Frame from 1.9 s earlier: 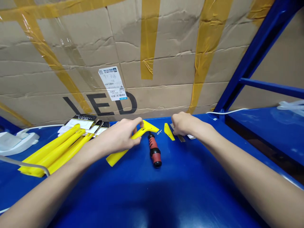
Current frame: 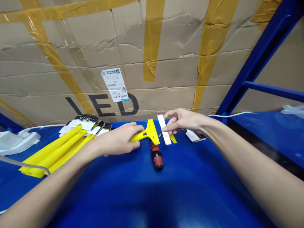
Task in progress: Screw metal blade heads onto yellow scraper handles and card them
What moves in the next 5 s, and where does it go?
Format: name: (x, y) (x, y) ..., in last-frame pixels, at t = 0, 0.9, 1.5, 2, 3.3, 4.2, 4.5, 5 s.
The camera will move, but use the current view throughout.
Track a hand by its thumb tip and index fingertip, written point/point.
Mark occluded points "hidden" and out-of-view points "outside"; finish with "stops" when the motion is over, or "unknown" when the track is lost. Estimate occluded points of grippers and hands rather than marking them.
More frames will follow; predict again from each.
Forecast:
yellow scraper handle: (134, 138) (135, 136) (133, 136) (134, 137) (135, 134) (135, 130) stops
metal scraper blade: (164, 129) (158, 132) (155, 133) (156, 135) (161, 132) (157, 129) stops
small yellow clamp plate: (172, 137) (172, 137) (173, 133) (166, 120) (155, 132) (151, 128) stops
left hand: (140, 141)/(144, 135) (141, 139)/(147, 132) (139, 139)/(145, 132) (139, 140)/(146, 133) (142, 138)/(149, 131) (151, 131)/(145, 133) (150, 132)/(144, 134) (148, 132)/(141, 135)
right hand: (161, 132)/(162, 123) (152, 129)/(152, 126) (170, 138)/(170, 128) (173, 127)/(168, 116) (151, 132)/(155, 132) (151, 127)/(148, 132) (152, 131)/(159, 135) (150, 129)/(153, 133)

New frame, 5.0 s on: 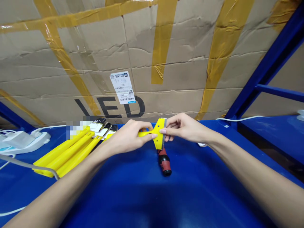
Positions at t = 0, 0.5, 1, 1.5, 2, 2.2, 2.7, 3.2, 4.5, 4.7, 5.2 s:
metal scraper blade: (164, 134) (157, 135) (159, 138) (160, 140) (162, 147) (160, 145) (157, 138) (158, 139) (159, 136) (162, 135) (167, 132)
small yellow clamp plate: (160, 134) (153, 135) (155, 138) (156, 140) (158, 144) (156, 141) (153, 138) (154, 139) (154, 136) (157, 135) (162, 132)
left hand: (156, 135)/(149, 139) (151, 136)/(146, 138) (153, 139)/(147, 140) (154, 140)/(147, 142) (156, 143)/(149, 145) (156, 140)/(149, 144) (152, 139)/(145, 143) (153, 140)/(146, 144) (156, 137)/(146, 142) (158, 136)/(149, 141) (149, 147)/(167, 140)
right hand: (159, 133)/(162, 137) (174, 137)/(169, 137) (175, 140)/(172, 143) (179, 144)/(176, 144) (160, 130)/(162, 136) (161, 133)/(163, 139) (172, 135)/(170, 135) (169, 139)/(168, 141) (166, 125)/(165, 126) (156, 133)/(158, 136) (160, 137)/(164, 135)

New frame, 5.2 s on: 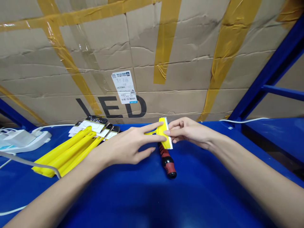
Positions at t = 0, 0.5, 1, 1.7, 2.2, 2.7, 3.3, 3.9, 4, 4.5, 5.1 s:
yellow scraper handle: (147, 134) (133, 145) (130, 160) (129, 161) (131, 160) (130, 156) (130, 157) (129, 162) (129, 160) (130, 156) (130, 162)
metal scraper blade: (169, 134) (160, 119) (146, 127) (144, 126) (149, 128) (146, 125) (146, 126) (143, 126) (142, 124) (144, 125) (147, 128)
small metal screw: (171, 136) (171, 136) (163, 136) (153, 136) (152, 134) (151, 132) (151, 132) (150, 133) (150, 133) (148, 133) (152, 136)
small metal screw: (170, 139) (170, 139) (170, 139) (170, 139) (170, 139) (170, 139) (170, 139) (170, 139) (170, 139) (170, 139) (156, 135)
left hand: (151, 148)/(169, 142) (151, 134)/(154, 128) (140, 142)/(139, 134) (141, 144)/(138, 135) (144, 145)/(140, 137) (140, 140)/(137, 131) (141, 140)/(139, 132) (143, 144)/(142, 136) (142, 142)/(140, 134) (139, 138)/(137, 131) (143, 144)/(142, 135)
right hand: (162, 138)/(166, 136) (170, 130)/(165, 131) (176, 138)/(170, 141) (157, 136)/(158, 132) (156, 140)/(157, 127) (164, 129)/(165, 128) (174, 140)/(166, 136) (152, 130)/(149, 133) (151, 129)/(148, 132) (151, 219)/(147, 208) (152, 143)/(146, 146)

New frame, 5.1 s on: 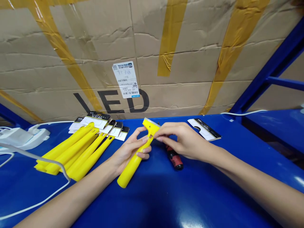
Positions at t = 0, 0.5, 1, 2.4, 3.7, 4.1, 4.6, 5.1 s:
yellow scraper handle: (137, 156) (137, 156) (139, 155) (136, 154) (137, 155) (139, 158) (141, 162) (139, 161)
small metal screw: (158, 130) (162, 133) (163, 134) (154, 128) (154, 129) (156, 131) (157, 134) (153, 133)
small metal screw: (164, 130) (153, 127) (152, 130) (143, 126) (144, 125) (145, 128) (146, 130) (144, 129)
red and black screwdriver: (173, 156) (173, 156) (173, 156) (178, 142) (191, 128) (192, 127) (195, 133) (191, 132)
right hand: (159, 137)/(153, 140) (152, 126)/(151, 126) (153, 128)/(153, 130) (179, 145)/(177, 142) (202, 127)/(199, 123) (202, 126)/(199, 124) (206, 122)/(202, 127) (201, 129)/(198, 124)

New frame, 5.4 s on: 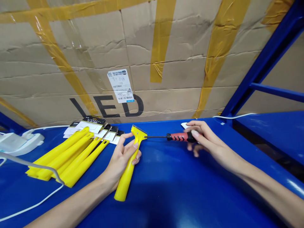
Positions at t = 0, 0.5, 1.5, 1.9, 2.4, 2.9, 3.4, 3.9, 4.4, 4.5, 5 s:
yellow scraper handle: (130, 165) (129, 164) (131, 176) (131, 176) (130, 176) (131, 177) (130, 174) (131, 176) (130, 177) (130, 178) (131, 174)
left hand: (143, 143)/(136, 137) (142, 140)/(133, 135) (145, 147)/(134, 143) (145, 147)/(134, 142) (144, 147)/(133, 141) (145, 147)/(134, 141) (145, 146)/(133, 140) (146, 149)/(135, 142) (145, 150)/(135, 143) (146, 150)/(135, 144) (145, 146)/(134, 141)
right hand: (192, 131)/(187, 127) (185, 132)/(184, 129) (187, 130)/(185, 133) (186, 131)/(183, 133) (185, 135)/(183, 130) (188, 129)/(189, 134) (186, 133)/(184, 132) (186, 132)/(188, 134) (186, 133)/(186, 134) (186, 132)/(186, 134) (182, 138)/(181, 136)

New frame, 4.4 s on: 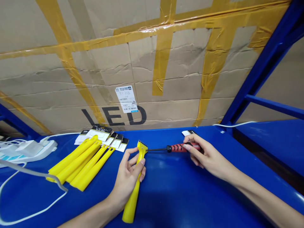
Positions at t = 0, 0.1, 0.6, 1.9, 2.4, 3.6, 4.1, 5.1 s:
right hand: (185, 143)/(185, 144) (185, 142)/(185, 144) (181, 147)/(181, 145) (186, 145)/(187, 141) (186, 145)/(183, 137) (190, 139)/(189, 137) (191, 137)/(187, 134) (191, 138)/(187, 139)

